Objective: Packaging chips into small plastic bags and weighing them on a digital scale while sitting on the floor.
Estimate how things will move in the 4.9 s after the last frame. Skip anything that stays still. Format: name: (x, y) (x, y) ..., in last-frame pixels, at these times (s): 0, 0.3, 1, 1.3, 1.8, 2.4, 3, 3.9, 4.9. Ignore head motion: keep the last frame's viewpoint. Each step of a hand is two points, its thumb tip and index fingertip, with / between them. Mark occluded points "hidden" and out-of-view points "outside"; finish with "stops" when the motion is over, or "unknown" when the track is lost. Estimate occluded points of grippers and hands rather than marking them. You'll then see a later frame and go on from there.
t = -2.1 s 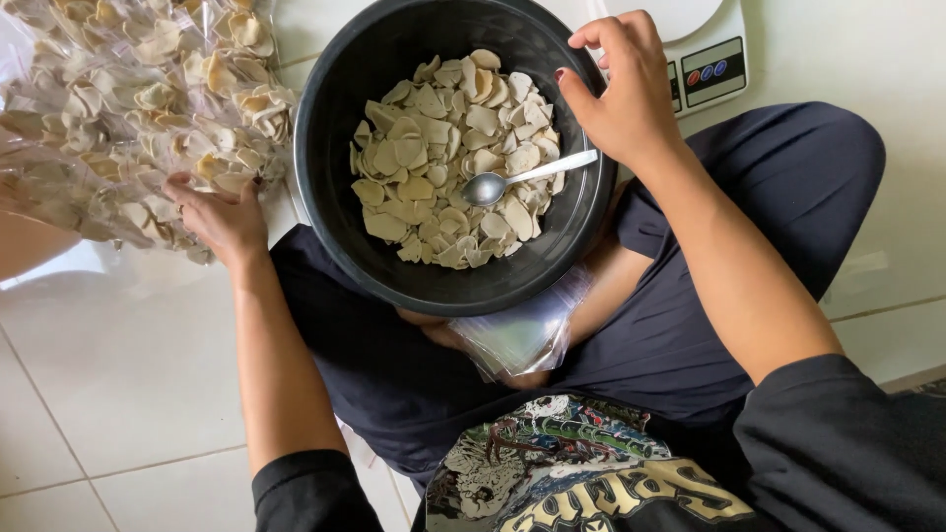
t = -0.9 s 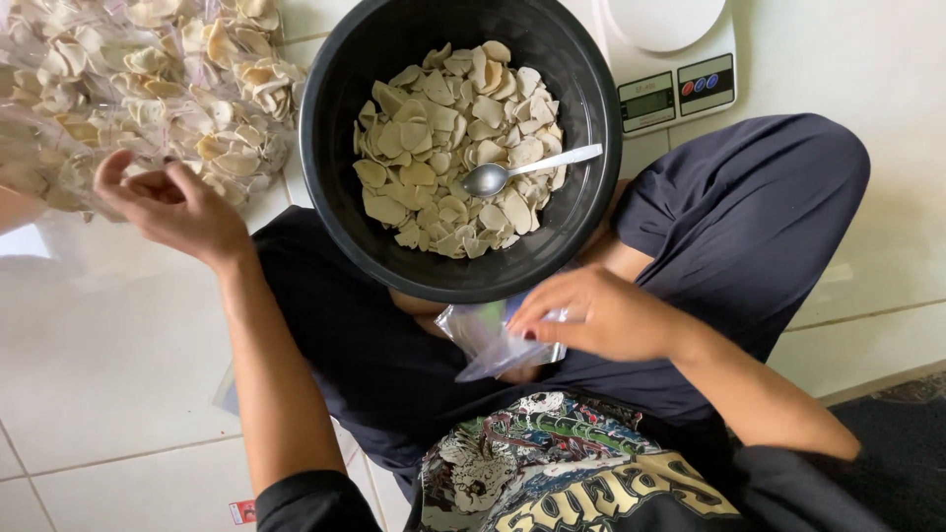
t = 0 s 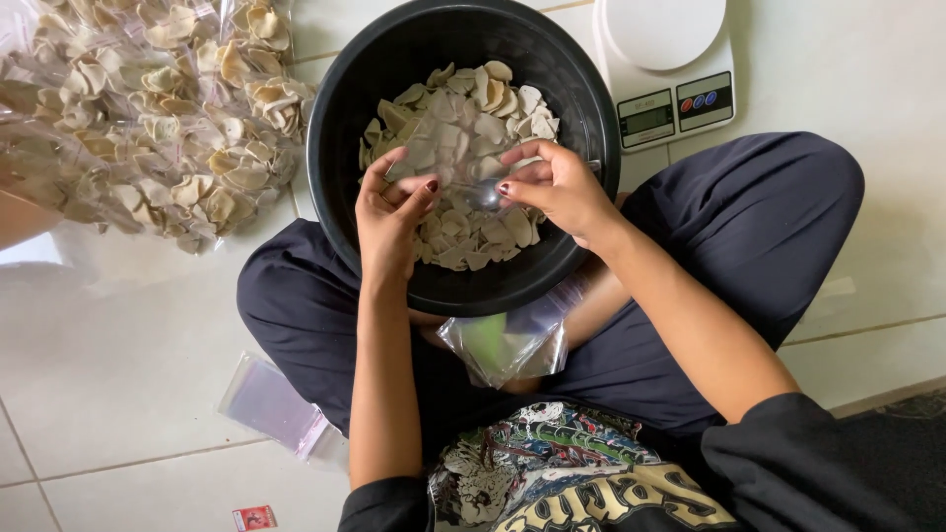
small clear plastic bag: (458, 160) (469, 180) (478, 189) (476, 191) (478, 192) (473, 187) (484, 190) (475, 185) (406, 143)
metal spoon: (497, 192) (497, 192) (497, 192) (497, 192) (497, 192) (497, 192) (497, 192) (497, 192) (483, 148)
left hand: (431, 185)/(400, 153) (441, 191)/(410, 155) (452, 201)/(419, 170) (447, 196)/(416, 174) (436, 193)/(397, 164) (430, 192)/(408, 163) (450, 199)/(444, 177) (437, 187)/(434, 186) (359, 177)/(363, 173)
right hand: (505, 189)/(504, 157) (506, 194)/(503, 168) (518, 162)/(533, 145) (517, 163)/(538, 149) (517, 160)/(549, 152) (521, 164)/(542, 159) (495, 197)/(501, 161) (536, 152)/(540, 138) (516, 162)/(496, 157)

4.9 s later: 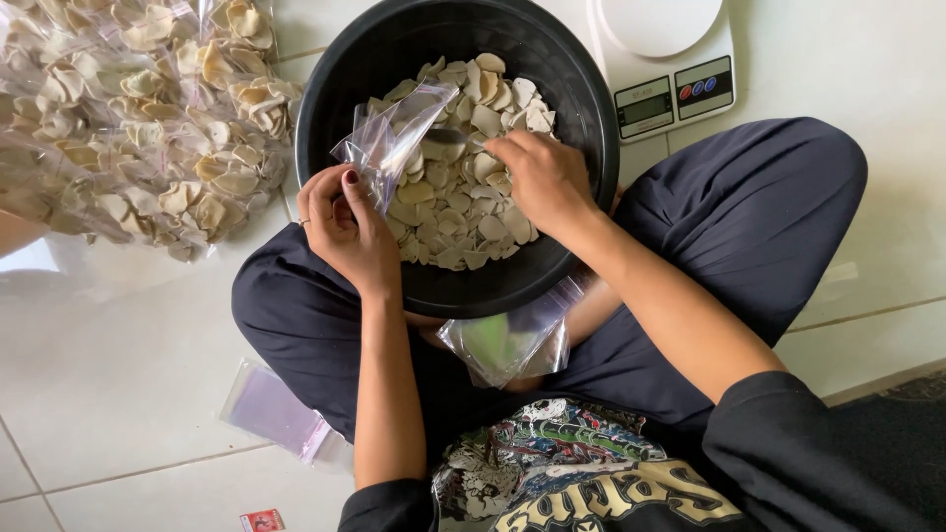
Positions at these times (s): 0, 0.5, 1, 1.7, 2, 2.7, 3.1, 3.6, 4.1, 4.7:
small clear plastic bag: (393, 137) (399, 139) (412, 141) (415, 150) (425, 158) (422, 163) (374, 168) (390, 174) (408, 175) (453, 199)
metal spoon: (473, 140) (465, 185) (486, 221) (528, 184) (564, 144) (508, 106) (479, 125) (459, 199) (487, 214) (617, 222)
left hand: (346, 174)/(350, 170) (355, 173)/(355, 169) (361, 172)/(364, 166) (373, 168)/(378, 163) (397, 176)/(394, 168) (360, 175)/(371, 167) (330, 179)/(336, 175) (334, 184)/(338, 174) (344, 190)/(352, 182) (395, 206)/(405, 196)
right hand: (509, 151)/(489, 147) (502, 186)/(481, 183) (492, 224)/(476, 230) (552, 188)/(546, 185) (606, 141)/(594, 134) (561, 118)/(550, 115) (504, 137)/(496, 127) (476, 201)/(466, 200) (508, 214)/(496, 213) (677, 228)/(659, 209)

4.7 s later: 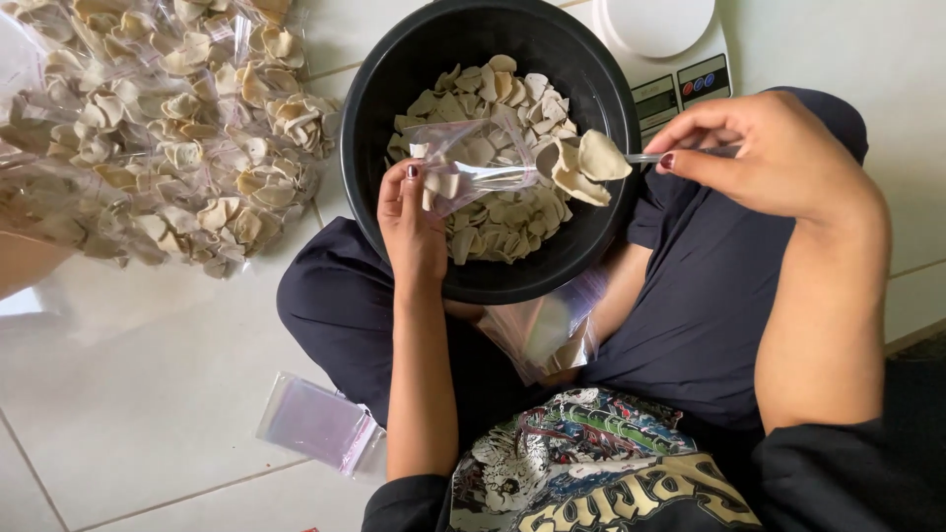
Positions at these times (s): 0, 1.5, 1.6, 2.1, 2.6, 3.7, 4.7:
small clear plastic bag: (464, 166) (466, 183) (460, 181) (453, 167) (470, 167) (473, 161) (433, 161)
metal spoon: (621, 158) (528, 192) (522, 207) (539, 211) (556, 214) (570, 127) (535, 149)
left hand: (411, 174)/(420, 165) (411, 193)/(410, 179) (400, 192)/(401, 181) (399, 178)/(399, 166) (413, 169)/(414, 154) (428, 181)/(421, 149) (378, 170)/(401, 134)
right hand: (674, 168)/(657, 152) (548, 175)/(549, 185) (543, 187)/(548, 195) (542, 197)/(543, 206) (563, 214)/(557, 218) (611, 114)/(588, 111) (557, 145)/(559, 141)

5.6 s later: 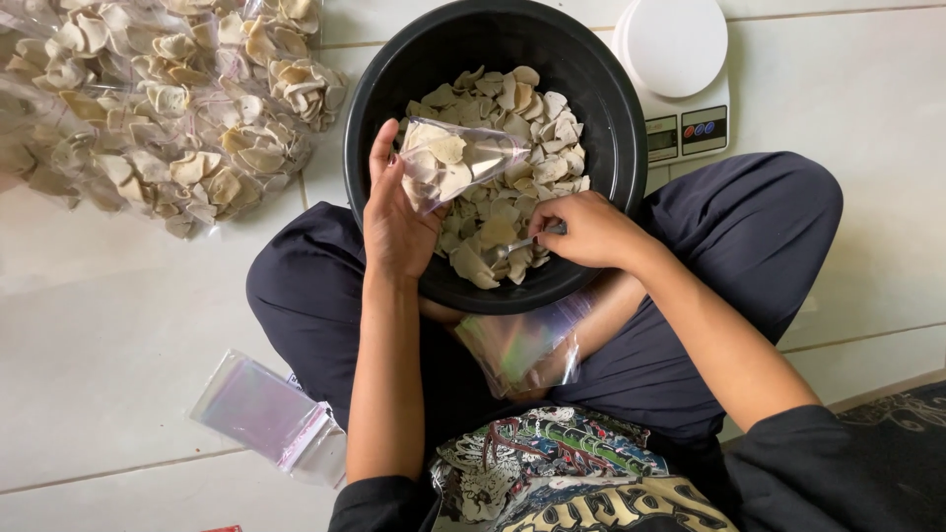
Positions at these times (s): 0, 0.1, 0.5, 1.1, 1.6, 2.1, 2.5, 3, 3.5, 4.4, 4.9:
metal spoon: (525, 242) (525, 238) (526, 241) (532, 235) (538, 230) (605, 176) (533, 155) (522, 130) (527, 135) (557, 209) (553, 224)
left hand: (394, 160)/(392, 124) (396, 161)/(390, 123) (396, 165)/(403, 129) (387, 160)/(402, 136) (390, 160)/(401, 133) (399, 170)/(412, 136) (417, 181)/(426, 134) (402, 173)/(423, 132) (418, 182)/(424, 128) (392, 162)/(397, 127) (395, 160)/(400, 126)
right hand: (540, 240)/(539, 238) (541, 237)/(539, 233) (541, 239)/(538, 236) (529, 220)/(527, 225) (545, 235)/(545, 232) (652, 179)/(639, 165) (557, 151)/(546, 153) (578, 110)/(573, 127) (581, 129)/(576, 133) (560, 215)/(561, 215) (561, 222)/(564, 222)

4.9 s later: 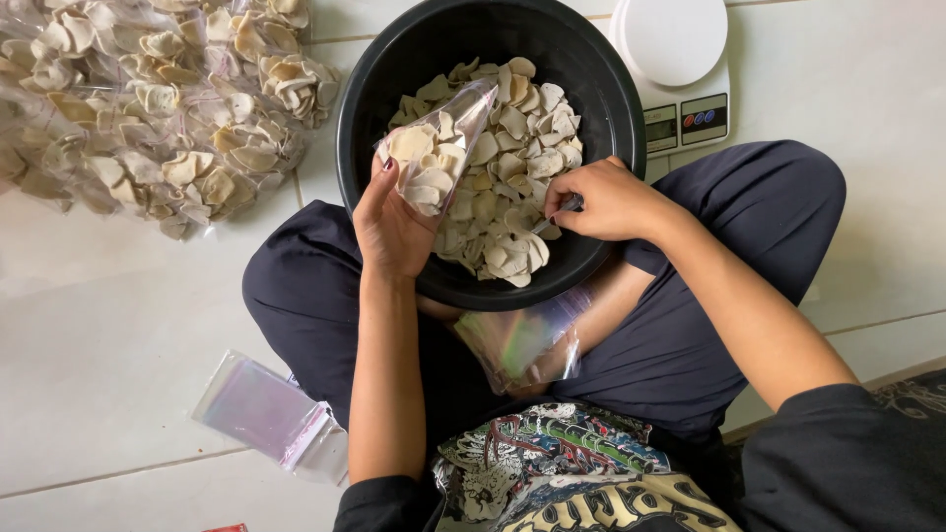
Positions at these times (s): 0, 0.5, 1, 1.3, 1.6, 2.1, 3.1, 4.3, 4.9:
small clear plastic bag: (433, 151) (440, 146) (450, 157) (467, 162) (463, 169) (457, 167) (458, 170) (399, 170) (414, 184)
metal spoon: (548, 220) (577, 191) (601, 112) (544, 129) (531, 136) (549, 138) (542, 160) (570, 167) (522, 187)
left hand: (388, 159)/(393, 125) (392, 159)/(393, 122) (415, 176)/(412, 131) (432, 179)/(429, 125) (431, 174)/(433, 130) (429, 177)/(424, 134) (444, 173)/(431, 146) (335, 148)/(396, 154) (366, 150)/(408, 154)
right hand: (557, 219)/(560, 218) (597, 187)/(596, 184) (654, 103)/(639, 90) (577, 115)/(573, 119) (565, 128)/(564, 128) (598, 137)/(591, 130) (580, 163)/(572, 155) (614, 169)/(616, 164) (480, 231)/(508, 122)

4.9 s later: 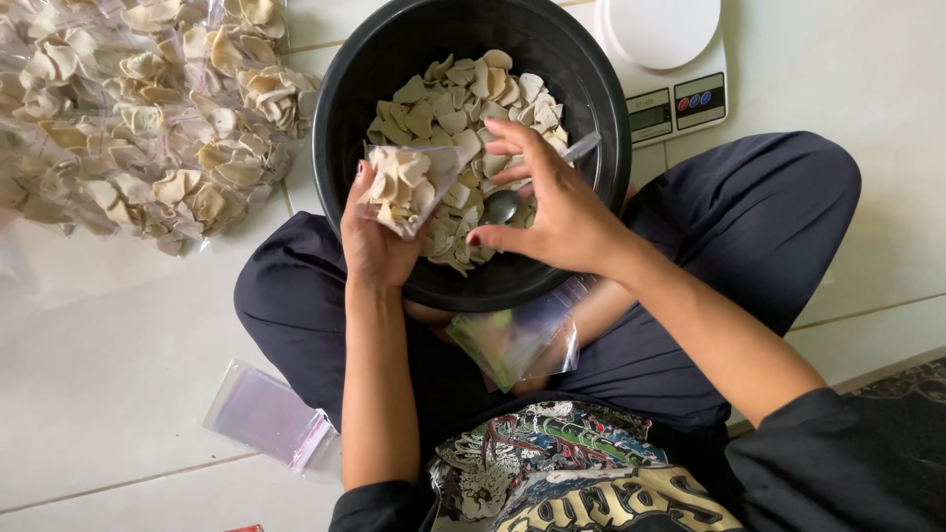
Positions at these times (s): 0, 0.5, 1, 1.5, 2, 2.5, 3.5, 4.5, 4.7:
small clear plastic bag: (406, 186) (433, 165) (436, 162) (672, 29) (672, 28) (656, 29) (663, 36) (571, 86) (452, 174)
left hand: (353, 157)/(399, 156) (396, 203)/(392, 140) (432, 221)/(393, 148) (410, 198)/(401, 146) (398, 199)/(398, 152) (395, 197)/(397, 151) (393, 198)/(395, 151) (447, 194)/(395, 134) (478, 238)/(432, 144)
right hand: (465, 238)/(490, 119) (485, 177)/(494, 108) (469, 194)/(475, 183) outside (719, 18)/(710, 22) (727, 4)/(715, 19) (712, 8)/(684, 16) (567, 167)/(573, 129) (496, 267)/(484, 225)

